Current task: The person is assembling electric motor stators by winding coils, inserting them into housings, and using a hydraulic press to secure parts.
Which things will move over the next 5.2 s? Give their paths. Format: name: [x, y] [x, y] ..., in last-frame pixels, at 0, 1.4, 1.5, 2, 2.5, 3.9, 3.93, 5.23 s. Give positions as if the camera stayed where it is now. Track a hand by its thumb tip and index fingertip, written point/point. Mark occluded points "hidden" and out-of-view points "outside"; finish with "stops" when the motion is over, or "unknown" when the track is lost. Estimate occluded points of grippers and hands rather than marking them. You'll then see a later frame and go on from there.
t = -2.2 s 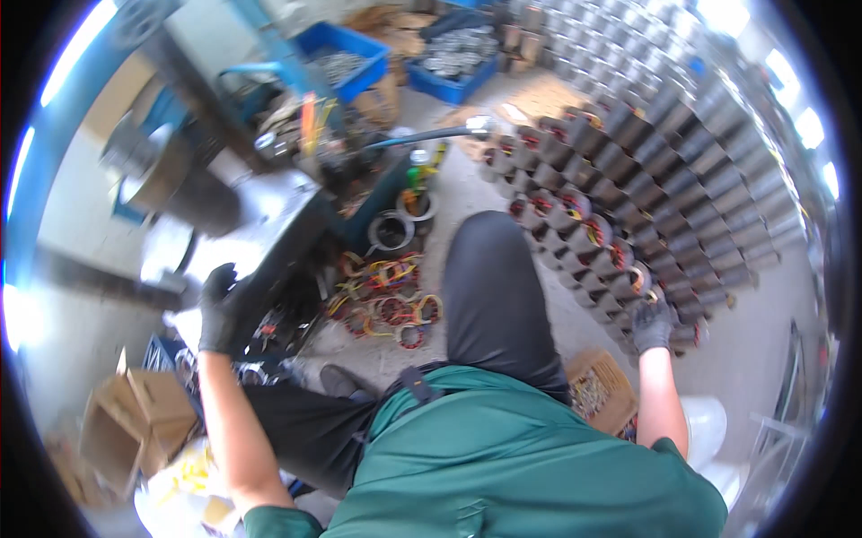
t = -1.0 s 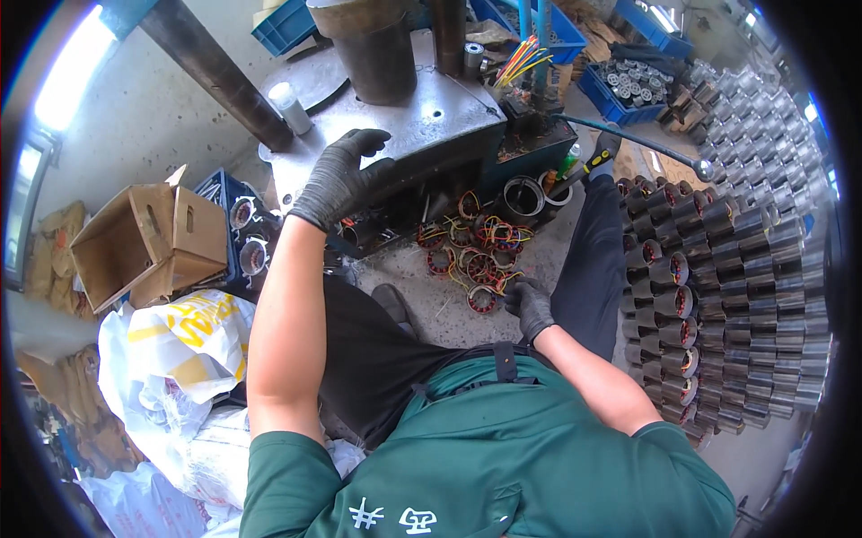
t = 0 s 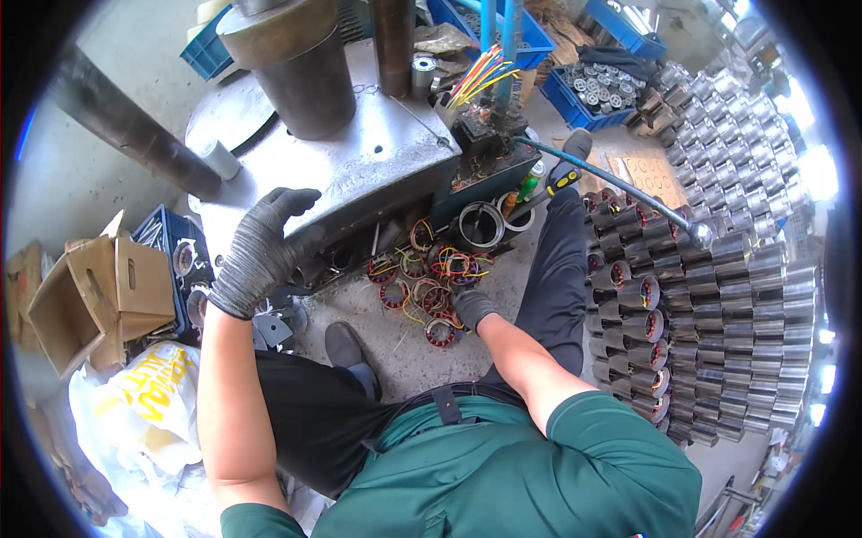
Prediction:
wound stator with colored lead wires: [465, 296] [400, 193] [403, 189] [429, 186] [475, 165] [454, 208] stops
left hand: [316, 234]/[313, 197] [420, 224]/[372, 140] [423, 221]/[380, 135] [441, 227]/[403, 141] [466, 242]/[442, 169] [463, 240]/[428, 157] [465, 240]/[430, 158] [443, 230]/[425, 169]
right hand: [460, 303]/[456, 296] [457, 193]/[433, 162] [461, 205]/[440, 164] [459, 227]/[461, 145] [514, 159]/[474, 142] [480, 238]/[445, 165] [483, 237]/[445, 164] [464, 208]/[452, 173]

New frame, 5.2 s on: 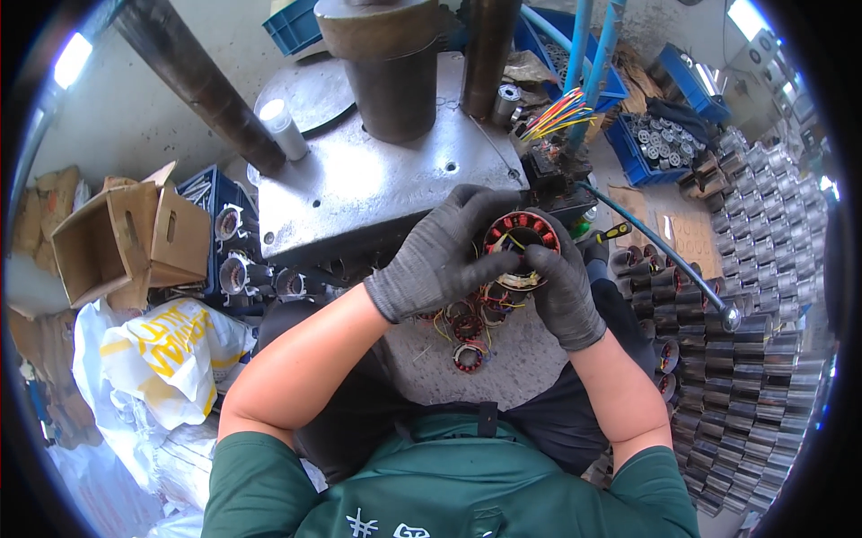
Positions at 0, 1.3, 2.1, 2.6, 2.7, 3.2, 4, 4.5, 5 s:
wound stator with colored lead wires: [521, 247] outside outside stops
shiny steel motor housing: hidden hidden hidden hidden hidden hidden [358, 436] [367, 435] [287, 372]
blue press lever with steel ball knob: [663, 246] [663, 246] [663, 246] [663, 246] [663, 246] [663, 246] [663, 246] [671, 231] [637, 163]
left hand: [509, 264]/[505, 201] outside outside outside outside outside [341, 404]/[330, 397] [373, 440]/[356, 426] [284, 377]/[281, 370]
right hand: [535, 249]/[527, 210] [562, 211]/[521, 216] [548, 220]/[507, 213] [544, 223]/[505, 213] [546, 221]/[505, 214] [574, 226]/[532, 207] [753, 321]/[772, 284] [740, 270]/[747, 252] [716, 132]/[758, 137]

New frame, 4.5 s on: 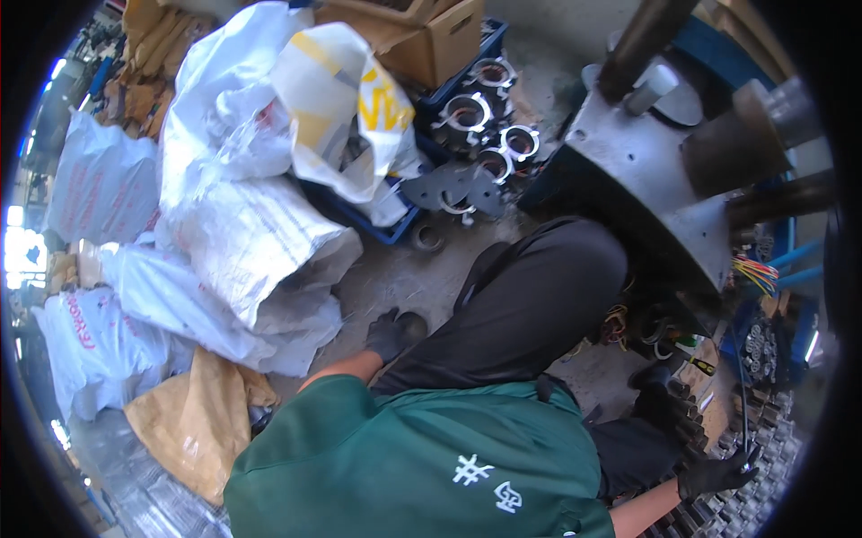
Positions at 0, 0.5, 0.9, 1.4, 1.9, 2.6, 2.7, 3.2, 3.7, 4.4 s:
shiny steel motor housing: [408, 331] [425, 229] [569, 61] hidden hidden hidden hidden hidden hidden hidden
blue press lever with steel ball knob: [743, 397] [766, 345] [772, 360] [769, 366] [769, 364] [762, 389] [762, 388] [724, 395] stops
left hand: [409, 340]/[404, 316] [422, 231]/[418, 221] [568, 55]/[575, 52] unknown

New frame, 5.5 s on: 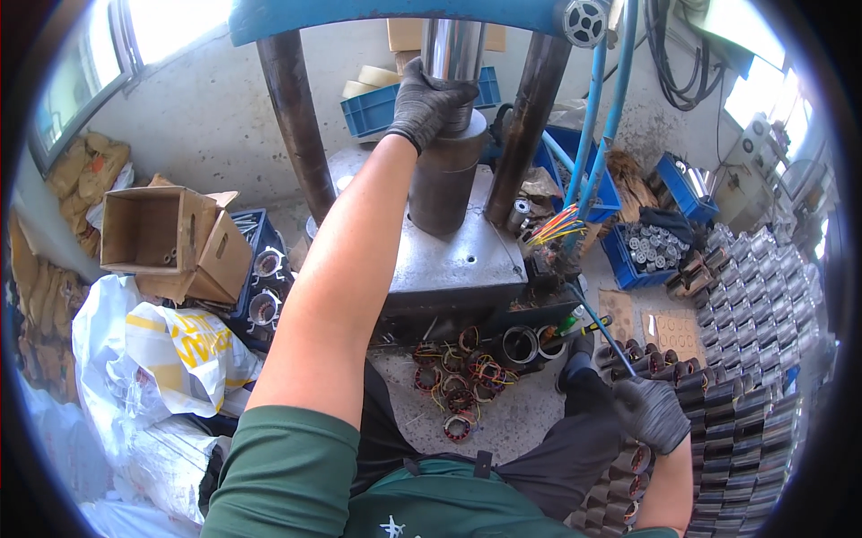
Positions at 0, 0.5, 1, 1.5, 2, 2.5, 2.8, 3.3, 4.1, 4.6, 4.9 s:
shiny steel motor housing: [453, 51] [451, 60] [450, 68] [454, 72] [452, 76] [453, 75] [455, 77] [453, 77] [412, 78] [383, 196] [394, 204]
gray cylindrical press sleeve: [454, 113] [454, 113] [454, 113] [454, 113] [454, 113] [454, 113] [454, 113] [454, 113] [426, 121] [415, 241] [426, 248]
blue press lever with steel ball knob: [602, 330] [601, 331] [604, 328] [605, 329] [603, 325] [603, 323] [605, 327] [608, 311] [638, 217] [641, 288] [638, 329]
left hand: [478, 91]/[439, 67] [475, 87]/[438, 64] [472, 81]/[439, 72] [473, 80]/[439, 78] [473, 83]/[439, 83] [471, 85]/[438, 83] [472, 85]/[440, 84] [471, 85]/[438, 80] [411, 92]/[402, 80] [382, 204]/[392, 199] [396, 210]/[407, 204]
right hand: [618, 401]/[621, 391] [612, 401]/[623, 397] [619, 397]/[627, 392] [621, 402]/[621, 391] [626, 397]/[623, 385] [632, 391]/[626, 376] [631, 394]/[626, 380] [651, 344]/[646, 332] [657, 180]/[657, 179] [634, 296]/[659, 280] [518, 318]/[533, 277]

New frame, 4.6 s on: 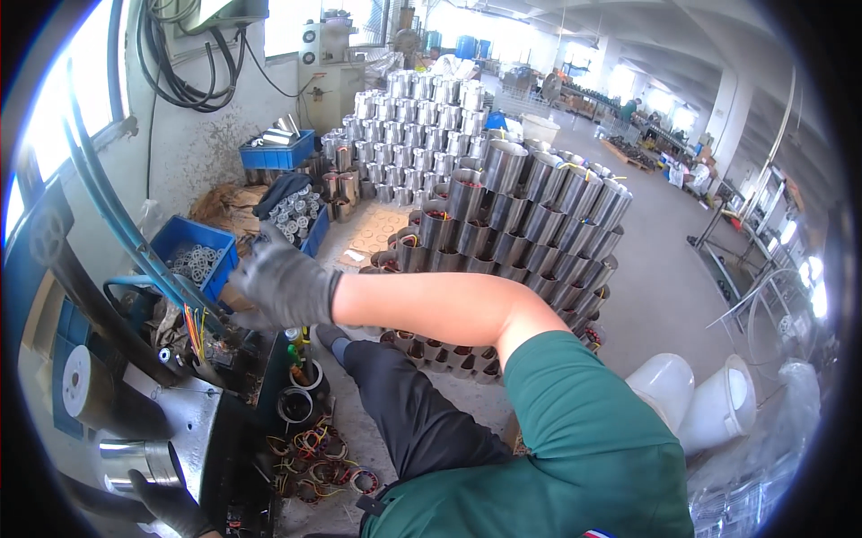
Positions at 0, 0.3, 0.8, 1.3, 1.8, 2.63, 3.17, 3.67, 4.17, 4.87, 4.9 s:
wound stator with colored lead wires: hidden hidden hidden hidden [127, 502] [152, 443] [367, 356] [532, 321] [567, 329] hidden hidden
shiny steel motor housing: [125, 465] [133, 462] [130, 466] [121, 483] [121, 511] [157, 448] [346, 363] [534, 325] [566, 332] hidden hidden
gray cylindrical press sleeve: [164, 464] [171, 459] [165, 466] [161, 487] [101, 418] [65, 374] stops
blue press lever with steel ball knob: [246, 310] [283, 327] stops
left hand: [130, 472]/[130, 457] [135, 465]/[137, 449] [133, 477]/[144, 464] [124, 498]/[132, 472] [119, 524]/[112, 497] [195, 463]/[136, 441] [260, 472]/[238, 442] [266, 492]/[253, 461] [269, 490]/[256, 463] [321, 511]/[307, 492] [326, 514]/[314, 496]
right hand: [244, 325]/[250, 286] [221, 442]/[193, 413] [195, 503]/[142, 434] [190, 513]/[138, 461] [130, 457]/[89, 371] [152, 425]/[151, 414] [379, 357]/[363, 342] [526, 328]/[525, 331] [566, 330]/[561, 335] [275, 425]/[265, 416] [277, 428]/[269, 418]

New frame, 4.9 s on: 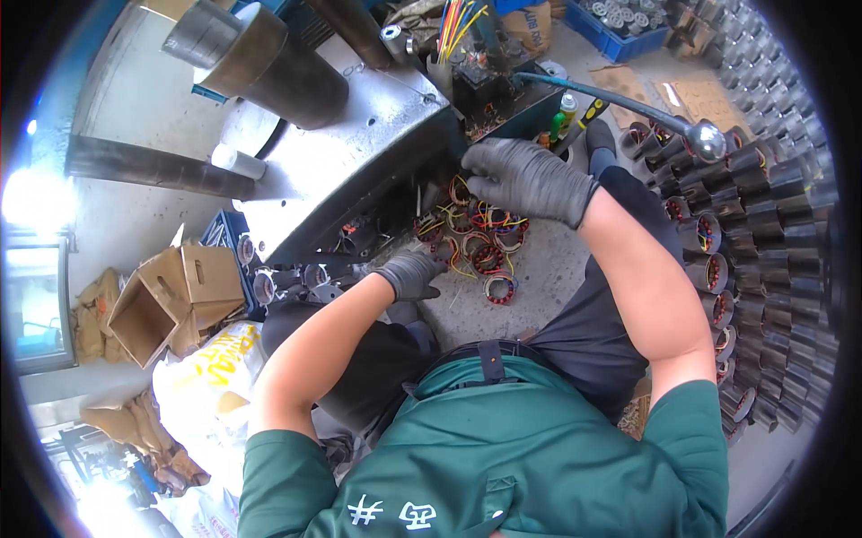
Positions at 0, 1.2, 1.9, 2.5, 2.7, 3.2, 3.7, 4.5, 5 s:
wound stator with colored lead wires: [500, 289] [478, 298] [490, 192] [485, 176] [482, 187] [457, 186] [476, 190] [470, 196] [465, 187]
left hand: [435, 293]/[442, 266] [474, 303]/[477, 298] [439, 254]/[443, 216] [471, 284]/[480, 278] [443, 221]/[436, 201] [463, 231]/[442, 196] [442, 214]/[421, 169] [440, 209]/[425, 168] [489, 233]/[472, 190]
right hand: [480, 192]/[480, 173] [471, 221]/[468, 208] [485, 155]/[479, 161] [486, 136]/[484, 146] [477, 140]/[468, 146] [448, 197]/[452, 165] [498, 143]/[464, 150] [478, 156]/[452, 164] [462, 160]/[439, 153]

